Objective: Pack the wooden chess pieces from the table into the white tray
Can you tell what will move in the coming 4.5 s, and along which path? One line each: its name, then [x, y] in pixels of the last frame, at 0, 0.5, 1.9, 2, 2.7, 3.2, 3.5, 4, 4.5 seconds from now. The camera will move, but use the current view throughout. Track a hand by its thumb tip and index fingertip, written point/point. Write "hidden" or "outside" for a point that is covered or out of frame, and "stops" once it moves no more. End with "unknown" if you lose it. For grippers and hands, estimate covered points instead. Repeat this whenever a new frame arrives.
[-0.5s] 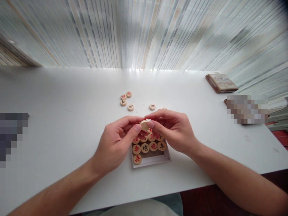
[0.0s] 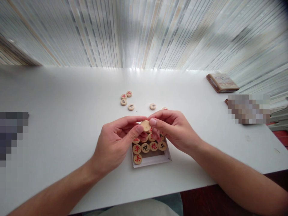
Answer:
wooden chess piece with red 兵 character: [145, 126] [146, 127] [145, 125] [145, 125] [146, 124] [146, 126] [143, 126] [149, 138] [143, 162]
left hand: [147, 126]/[149, 120] [150, 134]/[148, 121] [149, 130]/[146, 118] [148, 127]/[146, 118] [153, 132]/[149, 118] [153, 130]/[154, 121] [145, 123]/[156, 125] [132, 117]/[141, 119] [134, 120]/[140, 122]
right hand: [147, 127]/[145, 123] [145, 138]/[145, 125] [146, 127]/[141, 122] [145, 130]/[141, 122] [148, 121]/[142, 119] [144, 132]/[140, 121] [145, 133]/[141, 123] [148, 145]/[148, 139] [146, 168]/[139, 164]

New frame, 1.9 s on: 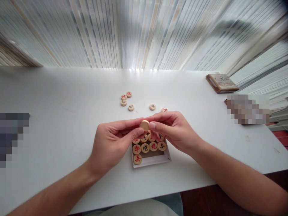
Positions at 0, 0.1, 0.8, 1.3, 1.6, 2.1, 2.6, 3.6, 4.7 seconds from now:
wooden chess piece with red 兵 character: [144, 125] [144, 125] [146, 125] [145, 126] [143, 126] [148, 139] [142, 164] [138, 161] [137, 160]
left hand: [149, 130]/[146, 119] [147, 127]/[146, 118] [153, 132]/[149, 118] [152, 130]/[154, 121] [145, 123]/[156, 125] [132, 117]/[141, 119] [134, 120]/[140, 123] [136, 123]/[142, 124] [107, 99]/[110, 99]
right hand: [146, 127]/[141, 122] [145, 130]/[141, 123] [148, 121]/[142, 119] [144, 132]/[140, 121] [145, 133]/[141, 123] [148, 145]/[148, 139] [146, 168]/[139, 164] [142, 165]/[141, 164] [158, 95]/[155, 98]

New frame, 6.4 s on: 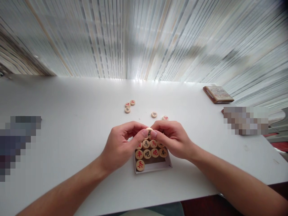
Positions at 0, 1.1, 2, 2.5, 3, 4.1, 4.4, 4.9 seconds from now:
left hand: [150, 131]/[151, 132] [152, 141]/[156, 134] [151, 139]/[156, 128] [151, 143]/[159, 135] [151, 140]/[156, 129] [147, 132]/[147, 126] [150, 135]/[146, 125] [152, 135]/[147, 124]
right hand: [147, 133]/[151, 140] [147, 148]/[153, 139] [148, 144]/[152, 135] [146, 144]/[155, 139] [149, 139]/[152, 137] [150, 131]/[146, 123] [150, 132]/[147, 123] [149, 134]/[145, 122]

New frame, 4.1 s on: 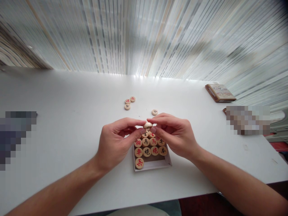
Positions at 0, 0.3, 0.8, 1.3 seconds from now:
left hand: [146, 130]/[147, 124] [150, 134]/[146, 123] [152, 134]/[147, 122] [150, 132]/[146, 124]
right hand: [150, 129]/[146, 121] [150, 130]/[147, 120] [149, 132]/[145, 120] [148, 134]/[145, 123]

